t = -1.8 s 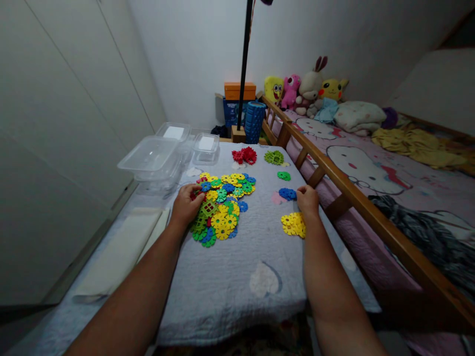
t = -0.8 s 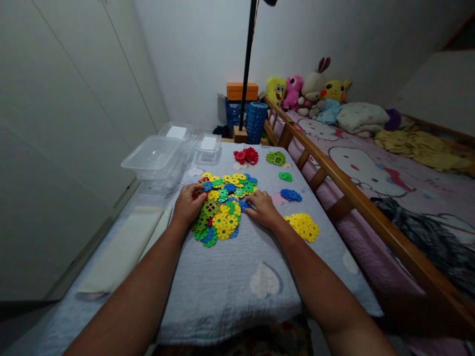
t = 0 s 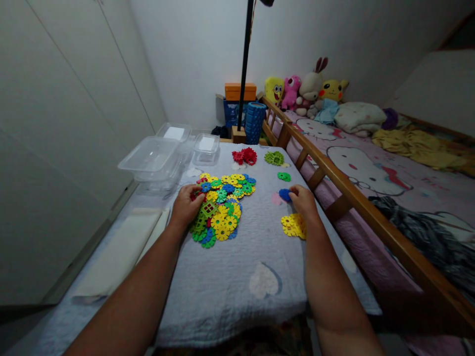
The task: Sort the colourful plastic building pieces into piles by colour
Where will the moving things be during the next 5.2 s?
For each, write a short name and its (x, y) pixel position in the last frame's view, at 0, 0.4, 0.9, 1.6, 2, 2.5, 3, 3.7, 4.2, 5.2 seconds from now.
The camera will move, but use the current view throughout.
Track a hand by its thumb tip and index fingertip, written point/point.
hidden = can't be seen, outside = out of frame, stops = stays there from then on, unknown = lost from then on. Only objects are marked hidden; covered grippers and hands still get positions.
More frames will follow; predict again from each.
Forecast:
green flower-shaped piece: (252, 181) (252, 181) (249, 181) (276, 174) stops
blue flower-shaped piece: hidden hidden hidden (251, 181) (251, 181) (251, 181) (251, 180) (255, 181) (292, 196) (290, 195)
right hand: (290, 194)/(287, 193) (288, 192)/(287, 190) (246, 193)/(243, 188) (280, 174)/(277, 175) (285, 175)/(285, 173) (281, 173)/(279, 171) (257, 186)/(249, 180) (260, 180)/(257, 180) (295, 195)/(295, 197) (293, 199)/(291, 193)

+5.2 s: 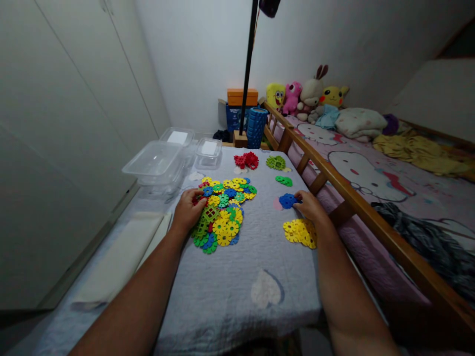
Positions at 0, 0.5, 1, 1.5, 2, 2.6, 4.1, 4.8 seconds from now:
green flower-shaped piece: (251, 190) (251, 190) (256, 190) (290, 182) (286, 181) (283, 181) (283, 182) hidden
blue flower-shaped piece: hidden hidden hidden (246, 190) (246, 190) (246, 190) (247, 194) (284, 191)
right hand: (295, 204)/(293, 198) (255, 198)/(251, 192) (258, 191)/(254, 190) (292, 182)/(295, 180) (289, 182)/(289, 179) (285, 185)/(286, 180) (247, 197)/(243, 192) (288, 193)/(286, 190)

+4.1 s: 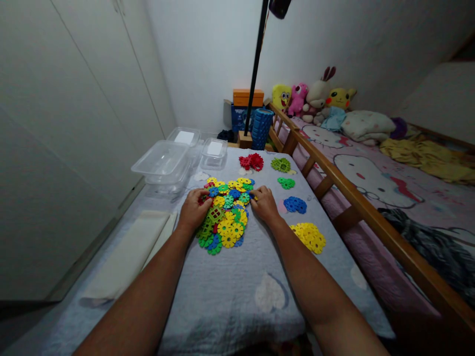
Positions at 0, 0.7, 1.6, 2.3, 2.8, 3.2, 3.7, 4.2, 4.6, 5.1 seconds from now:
blue flower-shaped piece: (252, 196) (289, 194) (295, 202) hidden hidden hidden hidden hidden hidden hidden
blue flower-shaped piece: hidden (250, 195) (250, 195) (251, 197) (252, 197) (272, 192) (308, 198) (304, 204) stops
right hand: (252, 199)/(248, 193) (293, 196)/(291, 192) (268, 200)/(264, 194) (253, 203)/(251, 199) (255, 201)/(253, 201) (277, 191)/(272, 192) (314, 198)/(309, 197) (312, 193)/(308, 191) (257, 205)/(256, 199) (262, 199)/(259, 200)

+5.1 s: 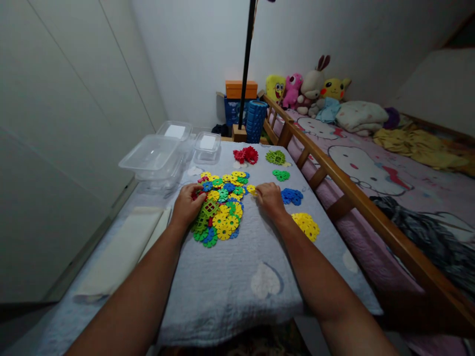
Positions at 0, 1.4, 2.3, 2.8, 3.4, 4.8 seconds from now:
yellow flower-shaped piece: (252, 189) (251, 189) (269, 197) (299, 220) hidden hidden
left hand: (205, 194)/(204, 189) (205, 195)/(204, 190) (205, 194)/(204, 190) (205, 194)/(203, 188) (211, 232)/(206, 191) (233, 222)/(219, 191)
right hand: (257, 191)/(254, 193) (254, 199)/(248, 190) (273, 192)/(268, 194) (302, 219)/(299, 219) (282, 208)/(281, 209) (244, 200)/(245, 199)

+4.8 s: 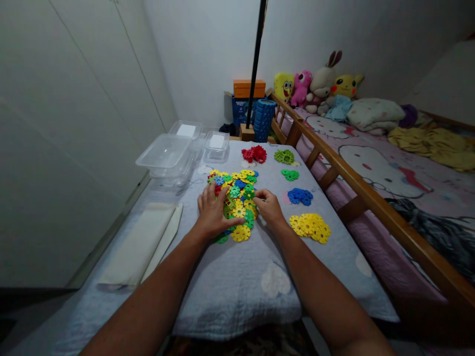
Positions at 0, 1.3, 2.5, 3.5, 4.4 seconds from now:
green flower-shaped piece: (252, 196) (298, 175) (296, 175) hidden hidden
green flower-shaped piece: hidden hidden (243, 207) hidden (296, 174)
left hand: (242, 220)/(228, 189) (243, 207)/(237, 189) (236, 217)/(225, 189) (234, 215)/(225, 190) (231, 208)/(225, 190)
right hand: (254, 199)/(254, 198) (300, 176)/(301, 175) (250, 207)/(248, 205) unknown

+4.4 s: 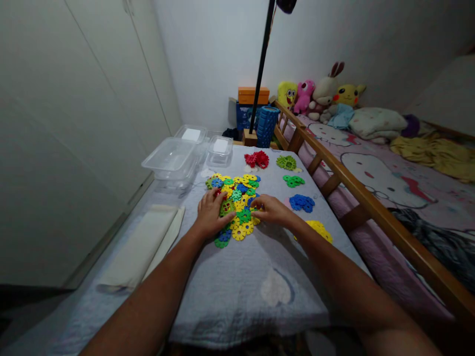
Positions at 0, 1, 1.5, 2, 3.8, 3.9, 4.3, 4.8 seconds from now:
green flower-shaped piece: (244, 215) (289, 178) hidden hidden hidden hidden hidden hidden
right hand: (252, 214)/(251, 210) (289, 180)/(292, 180) unknown

